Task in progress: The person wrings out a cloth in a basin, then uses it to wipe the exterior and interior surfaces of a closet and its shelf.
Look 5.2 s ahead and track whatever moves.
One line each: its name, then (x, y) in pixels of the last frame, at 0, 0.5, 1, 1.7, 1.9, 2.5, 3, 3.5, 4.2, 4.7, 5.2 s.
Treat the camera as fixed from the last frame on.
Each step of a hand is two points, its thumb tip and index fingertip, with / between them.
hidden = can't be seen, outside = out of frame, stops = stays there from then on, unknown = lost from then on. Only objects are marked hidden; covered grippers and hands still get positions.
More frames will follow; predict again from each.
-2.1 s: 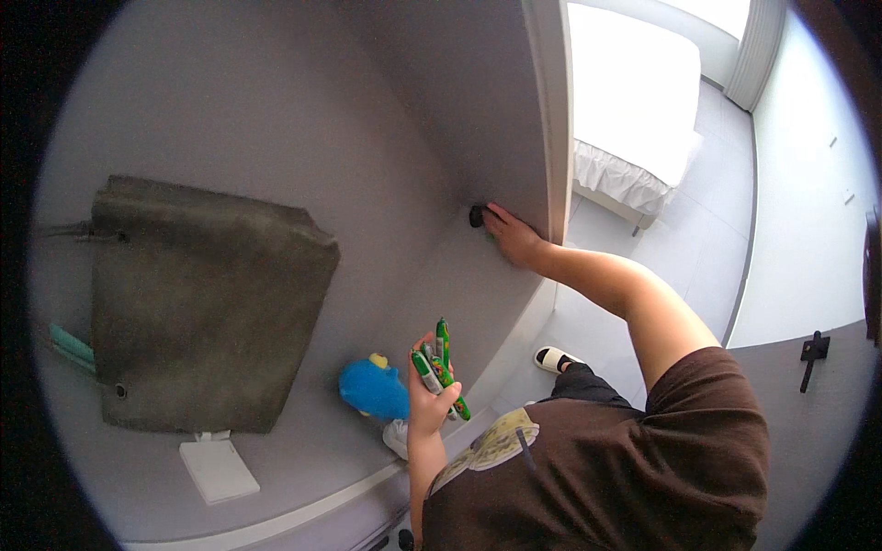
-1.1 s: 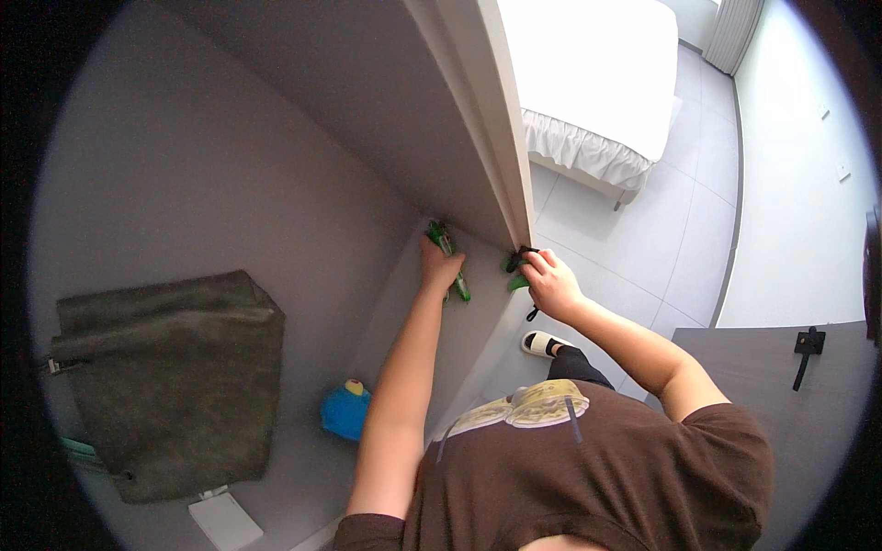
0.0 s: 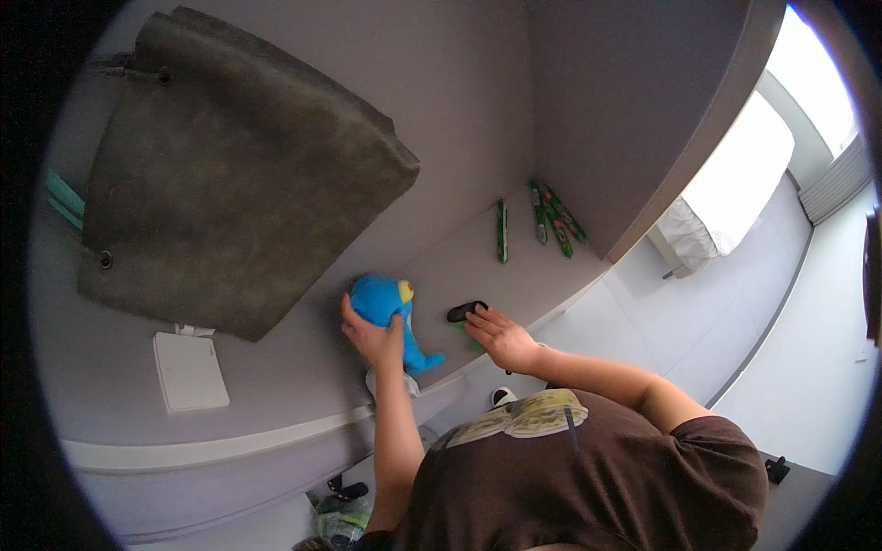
green and black cloth: (467, 317) (487, 361) (436, 279) (366, 327) (412, 409) (432, 296) (467, 424) (487, 488) (468, 506) (459, 534) (437, 550)
blue plush dolphin: (384, 310) (487, 236) (525, 213) stops
crumpled white cloth: (375, 384) (375, 384) (379, 376) (400, 445) (409, 455) (419, 480) (416, 509) outside outside outside outside
left hand: (397, 315)/(348, 296) (503, 250)/(464, 213) (426, 359)/(387, 347) (421, 453)/(401, 436) (426, 458)/(414, 439) (433, 482)/(425, 463) (430, 502)/(406, 491) outside outside outside outside
right hand: (487, 341)/(470, 324) (497, 359)/(475, 348) (443, 308)/(433, 270) (385, 344)/(365, 326) (435, 406)/(416, 405) (445, 326)/(434, 300) (457, 416)/(446, 417) (474, 494)/(467, 491) (456, 511)/(450, 507) (448, 539)/(446, 536) outside/(430, 550)

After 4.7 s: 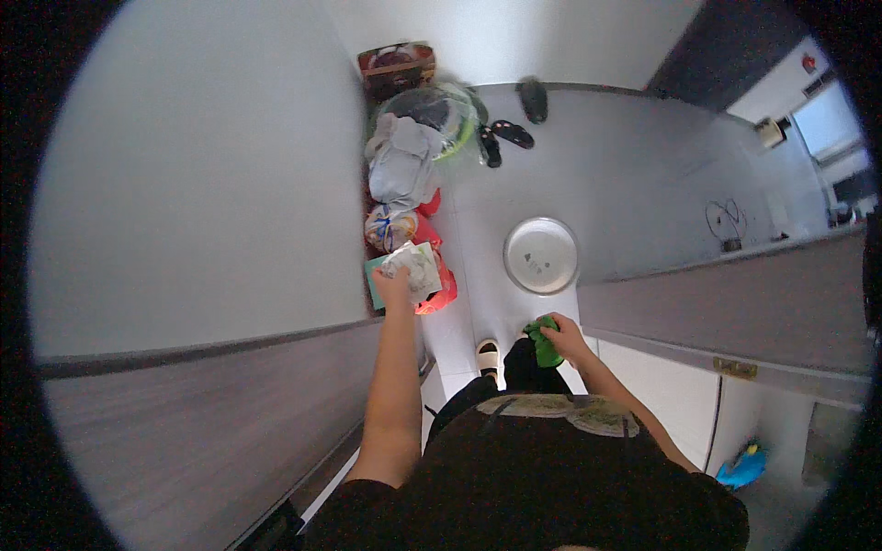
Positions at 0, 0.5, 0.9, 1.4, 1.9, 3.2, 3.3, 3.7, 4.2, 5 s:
green and black cloth: (544, 343) (492, 286) (497, 266) (504, 272) (498, 259) (700, 442) (709, 453) (724, 433) (734, 378) (724, 371)
crumpled white cloth: (408, 271) (383, 267) (388, 233) (377, 225) (384, 233) stops
left hand: (404, 267)/(383, 262) (383, 261)/(363, 261) (386, 234)/(369, 235) (389, 234)/(383, 228) (413, 235)/(409, 233) (691, 416)/(684, 419) (702, 426)/(696, 429) (702, 411)/(696, 412) (723, 409)/(719, 409) (703, 401)/(701, 401)
right hand: (540, 329)/(537, 322) (487, 275)/(485, 271) (490, 256)/(488, 257) (499, 262)/(497, 263) (494, 248)/(492, 248) (704, 446)/(708, 434) (713, 454)/(717, 446) (712, 426)/(725, 427) (716, 386)/(728, 378) (736, 372)/(751, 370)

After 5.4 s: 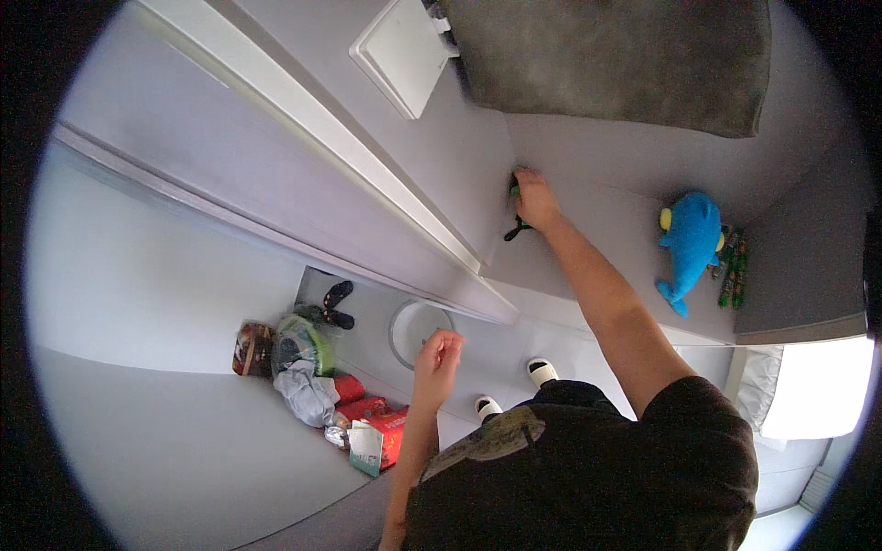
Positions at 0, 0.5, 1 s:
green and black cloth: (515, 197) (497, 267) (498, 258)
left hand: (458, 342)/(462, 342) (480, 333)/(484, 334) (464, 345)/(468, 346)
right hand: (519, 197)/(519, 175) (508, 276)/(502, 271) (507, 265)/(500, 258)

